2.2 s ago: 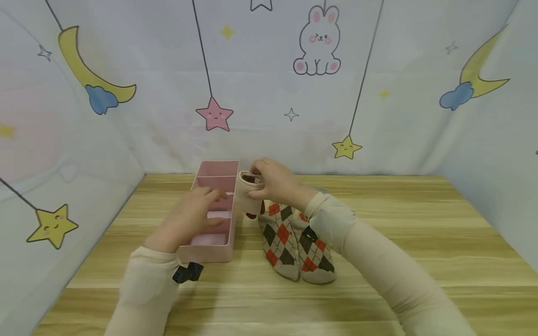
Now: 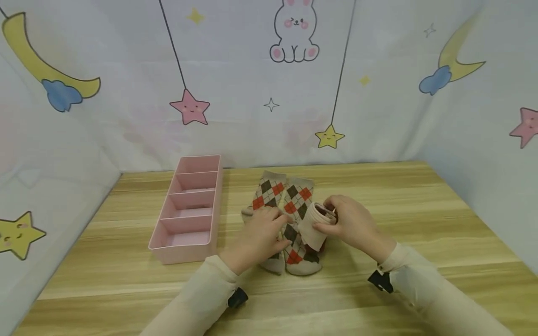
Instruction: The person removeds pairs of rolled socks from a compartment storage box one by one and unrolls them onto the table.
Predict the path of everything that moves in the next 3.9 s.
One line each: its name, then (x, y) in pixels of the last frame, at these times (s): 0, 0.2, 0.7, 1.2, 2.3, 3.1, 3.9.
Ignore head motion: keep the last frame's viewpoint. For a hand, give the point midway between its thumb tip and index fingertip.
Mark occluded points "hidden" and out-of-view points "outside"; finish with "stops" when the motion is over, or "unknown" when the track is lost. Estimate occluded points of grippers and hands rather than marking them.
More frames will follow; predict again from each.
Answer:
cream striped sock with green toe: (316, 227) (322, 231) (333, 232) (339, 231) (340, 233) (337, 238) (335, 240)
cream striped sock with green toe: (316, 227) (322, 231) (333, 232) (339, 231) (340, 231) (337, 235) (335, 237)
left hand: (287, 231) (300, 236) (321, 240) (327, 236) (323, 223) (320, 228) (317, 231)
right hand: (313, 218) (319, 221) (332, 224) (340, 225) (340, 230) (335, 236) (336, 239)

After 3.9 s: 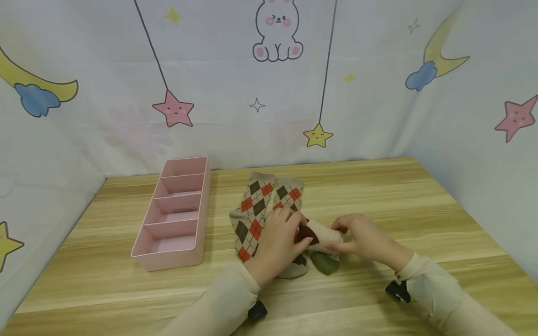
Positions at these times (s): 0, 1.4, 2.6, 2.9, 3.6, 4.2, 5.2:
cream striped sock with green toe: (323, 238) (321, 239) (318, 228) (318, 226) hidden hidden hidden
left hand: (304, 232) (313, 261) stops
right hand: (324, 239) (320, 232) (318, 226) (318, 222) (318, 214) stops

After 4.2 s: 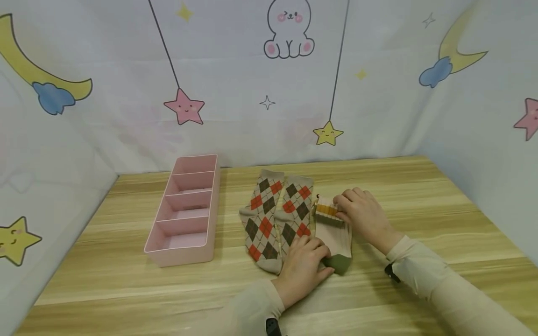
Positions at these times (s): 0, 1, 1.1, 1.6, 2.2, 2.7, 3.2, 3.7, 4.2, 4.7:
right hand: (329, 208) (331, 211) (331, 210) (333, 201) (332, 194) (333, 190) (333, 190) (330, 196) (328, 198) (330, 192)

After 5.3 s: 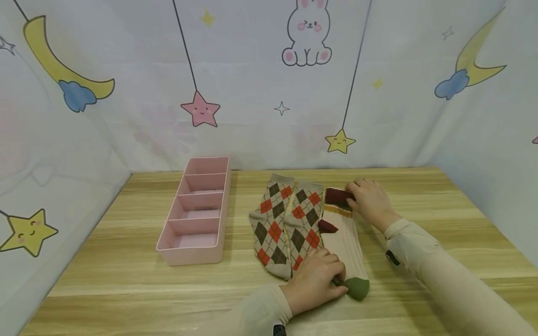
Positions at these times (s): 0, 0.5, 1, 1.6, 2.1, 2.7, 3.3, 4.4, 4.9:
cream striped sock with green toe: (344, 239) (343, 238) (343, 237) (343, 235) (342, 234) (342, 234) (342, 234) (352, 226) (373, 231)
right hand: (341, 194) (339, 190) (339, 195) (344, 184) (342, 180) (342, 180) (341, 176) (350, 173) (369, 176)

